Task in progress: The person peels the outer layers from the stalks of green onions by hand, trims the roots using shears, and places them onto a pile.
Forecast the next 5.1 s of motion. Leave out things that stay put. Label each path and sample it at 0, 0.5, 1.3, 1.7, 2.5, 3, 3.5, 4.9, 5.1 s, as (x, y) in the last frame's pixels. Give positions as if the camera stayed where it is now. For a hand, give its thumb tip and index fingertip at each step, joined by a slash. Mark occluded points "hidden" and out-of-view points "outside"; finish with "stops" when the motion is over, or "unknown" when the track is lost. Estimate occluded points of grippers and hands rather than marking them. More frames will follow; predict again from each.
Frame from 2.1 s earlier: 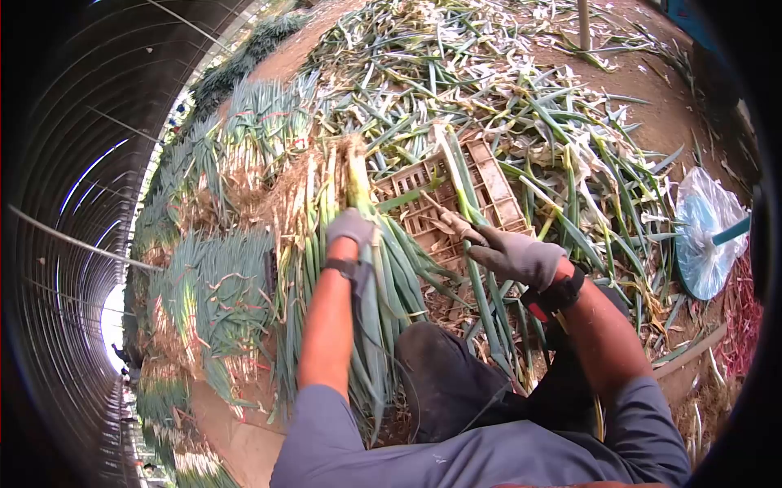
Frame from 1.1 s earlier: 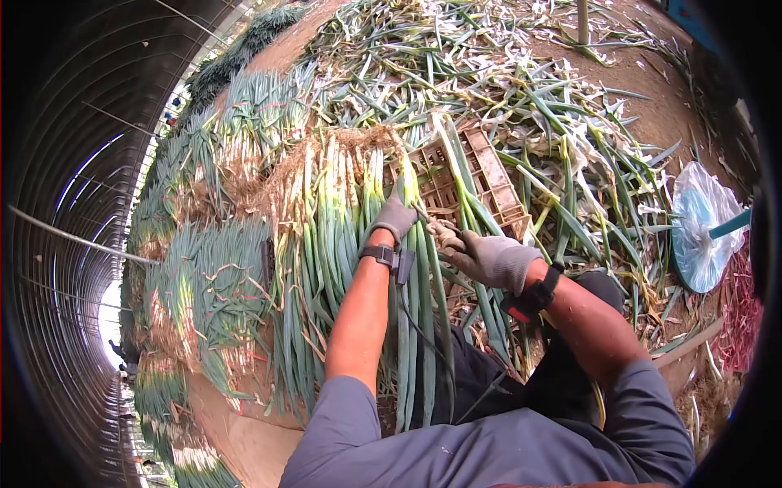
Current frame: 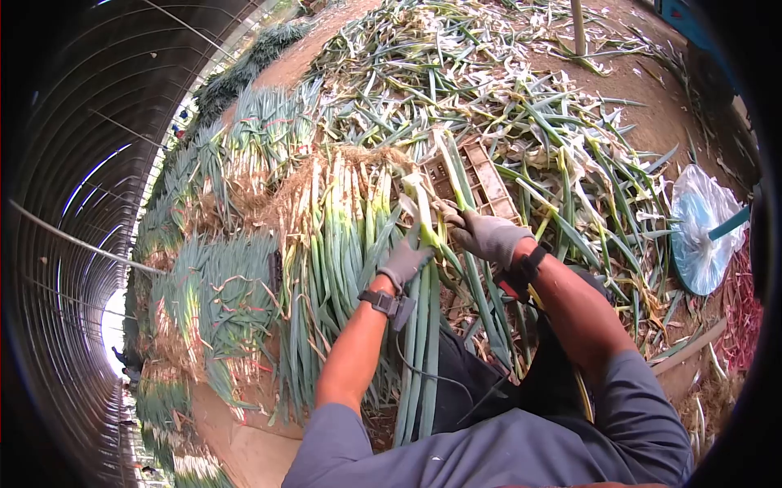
slim brown trimming tool: (450, 213) (447, 218) (440, 201) (445, 196) (441, 233) (437, 230) (426, 226) (450, 226) (450, 219)
thick green onion: (428, 259) (434, 268) (426, 268) (426, 257) (472, 215) stops
green onion: hidden hidden hidden hidden (383, 229) (386, 229) (386, 233) (410, 226) (415, 231)
left hand: (433, 249)/(423, 223) (435, 259)/(427, 238) (430, 263)/(424, 248) (428, 247)/(417, 228) (377, 229)/(367, 222) (387, 221)/(370, 220) (393, 218)/(377, 213) (412, 209)/(399, 201) (421, 217)/(407, 201)
right hand: (453, 231)/(464, 222) (450, 229)/(467, 227) (436, 215)/(438, 205) (448, 208)/(450, 209) (455, 249)/(458, 239) (451, 250)/(454, 243) (435, 245)/(436, 238) (458, 242)/(467, 241) (456, 236)/(463, 231)

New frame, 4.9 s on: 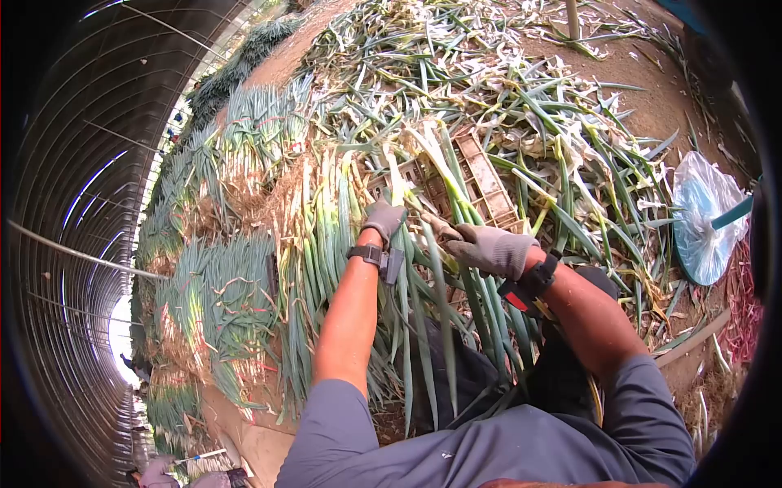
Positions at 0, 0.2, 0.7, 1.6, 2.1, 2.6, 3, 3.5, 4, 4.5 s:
slim brown trimming tool: (440, 227) (440, 220) (430, 207) (474, 158) (461, 200) (447, 216) (439, 214) (432, 245) (420, 227) (418, 215)
green onion: (402, 226) (407, 231) (414, 251) (397, 176) (440, 211) stops
green onion: hidden hidden hidden hidden (382, 261) (387, 270) (322, 157) (401, 240) (396, 229) (404, 253)
left hand: (403, 208)/(390, 199) (412, 216)/(398, 199) (421, 247)/(409, 224) (402, 159)/(399, 142) (400, 267)/(397, 264) (389, 261)/(384, 263) (316, 102)/(313, 111) (411, 237)/(392, 218) (404, 218)/(386, 207) (418, 253)/(398, 233)
right hand: (448, 245)/(458, 241) (445, 238)/(454, 231) (431, 220)/(442, 216) (482, 176)/(484, 195) (472, 217)/(477, 226) (457, 235)/(463, 239) (451, 235)/(461, 246) (441, 262)/(452, 255) (429, 243)/(442, 243) (419, 226)/(428, 231)

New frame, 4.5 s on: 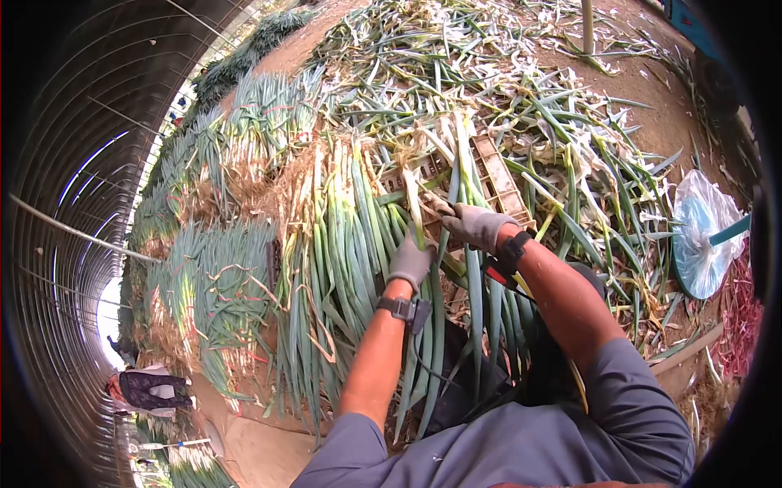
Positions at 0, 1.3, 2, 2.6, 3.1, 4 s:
slim brown trimming tool: (440, 205) (494, 204) (464, 208) (458, 210) (453, 209) (441, 218)
green onion: (419, 244) (459, 206) stops
slender green onion: hidden hidden (391, 219) (387, 223) (382, 226) (385, 235)
left hand: (433, 245)/(413, 225) (458, 194)/(446, 184) (414, 214)/(407, 214) (408, 237)/(378, 210) (388, 235)/(373, 207) (396, 216)/(372, 210)
right hand: (441, 215)/(448, 222) (505, 219)/(509, 226) (476, 225)/(476, 225) (470, 231)/(473, 228) (466, 230)/(467, 223) (453, 238)/(459, 230)

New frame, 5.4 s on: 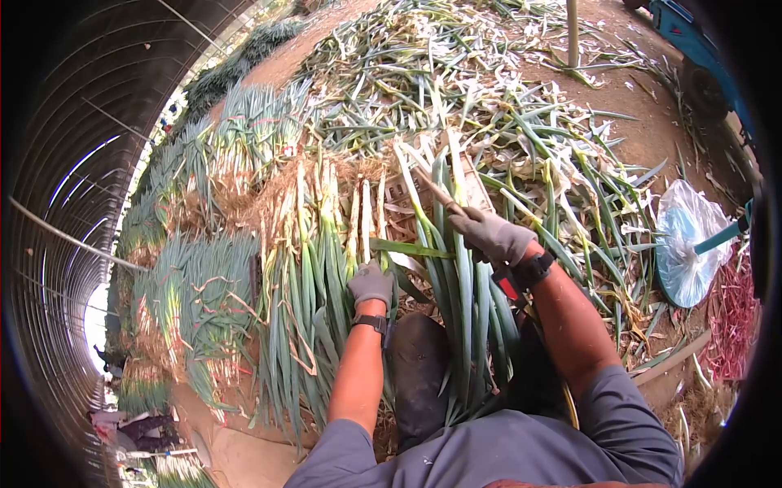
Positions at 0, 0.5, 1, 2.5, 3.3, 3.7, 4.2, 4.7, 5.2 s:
slim brown trimming tool: (448, 203) (438, 216) (443, 215) (397, 227) (424, 329) (412, 283) (410, 236) (411, 215) (454, 203)
slender green onion: (368, 271) (368, 265) (362, 258) (322, 307) (387, 296) (379, 298) (392, 287) (374, 272) (434, 230)
left hand: (393, 271)/(374, 265) (396, 263)/(378, 260) (376, 251)/(363, 251) (334, 287)/(330, 259) (406, 276)/(389, 251) (407, 277)/(392, 254) (417, 288)/(402, 262) (391, 257)/(382, 232) (448, 230)/(443, 208)
right hand: (451, 219)/(453, 222) (442, 231)/(446, 237) (447, 231)/(452, 240) (398, 247)/(406, 259) (433, 353)/(446, 356) (414, 302)/(430, 304) (405, 240)/(431, 257) (416, 232)/(431, 241) (458, 221)/(467, 229)

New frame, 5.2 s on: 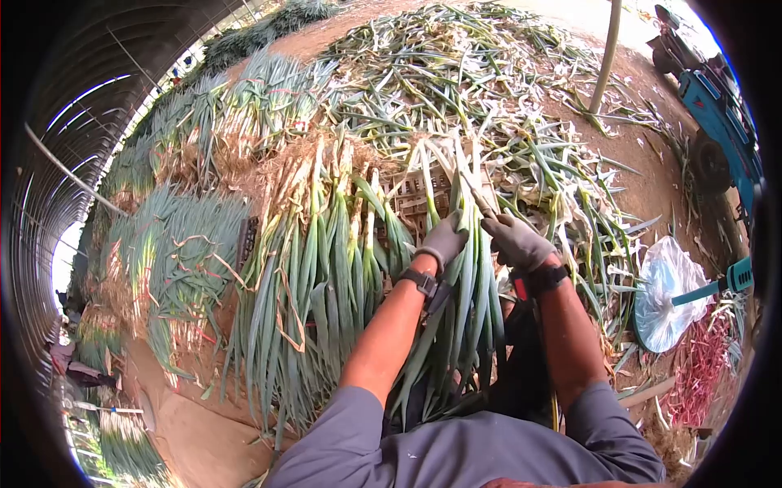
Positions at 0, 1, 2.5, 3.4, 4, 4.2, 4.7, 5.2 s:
slim brown trimming tool: (484, 205) (440, 227) (488, 179) (446, 239) (428, 227) (419, 231) (411, 234) (419, 233)
green onion with bent leaves: (391, 220) (388, 220) (427, 151) (405, 232) (409, 250) (405, 253) (396, 266) (391, 268)
left hand: (466, 231)/(463, 210) (406, 226)/(387, 221) (426, 133)/(427, 149) (406, 211)/(401, 208) (413, 246)/(400, 236) (412, 250)/(406, 241) (397, 271)/(406, 268) (385, 268)/(395, 279)
right hand: (486, 222)/(489, 232) (446, 243)/(452, 248) (494, 197)/(489, 216) (452, 254)/(462, 266) (428, 239)/(441, 251) (420, 240)/(433, 246) (411, 243)/(421, 246) (420, 244)/(435, 251)

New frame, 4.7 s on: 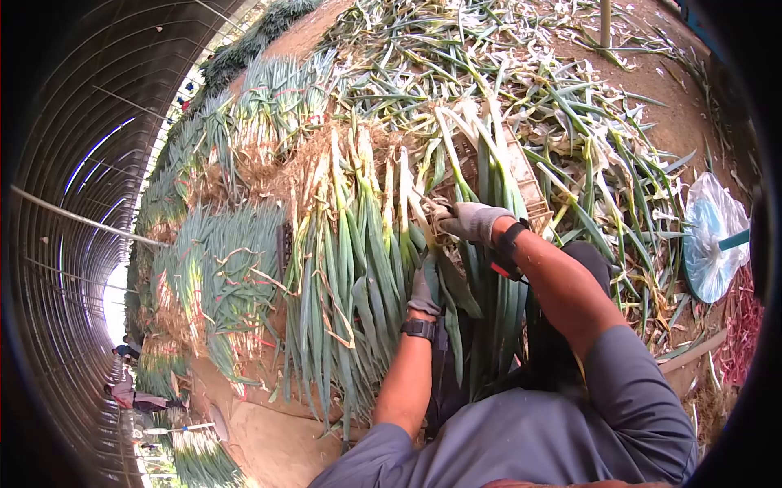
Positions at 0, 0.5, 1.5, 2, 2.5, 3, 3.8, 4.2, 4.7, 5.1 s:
slim brown trimming tool: (440, 212) (446, 212) (473, 206) (468, 192) (459, 197) (459, 194) (489, 158) (453, 229) (467, 212) (472, 190)
green onion with bent leaves: (431, 248) (425, 252) (455, 231) (454, 233) (455, 238) (448, 234) (459, 193) (465, 188) stops
pair of green onions: (396, 238) (396, 238) (396, 238) (396, 238) (396, 238) (396, 238) (396, 238) (397, 246) (404, 227) (372, 155)
left hand: (434, 252)/(443, 248) (420, 252)/(432, 262) (462, 230)/(444, 215) (460, 248)/(441, 225) (459, 242)/(448, 228) (450, 238)/(444, 231) (463, 189)/(457, 182) (412, 243)/(404, 236) (423, 228)/(399, 217) (377, 141)/(366, 132)
right hand: (441, 223)/(453, 222) (449, 224)/(467, 227) (483, 219)/(498, 221) (471, 199)/(484, 205) (459, 195)/(476, 205) (459, 201)/(477, 208) (486, 168)/(493, 184) (462, 240)/(481, 246) (477, 224)/(493, 233) (482, 204)/(488, 216)

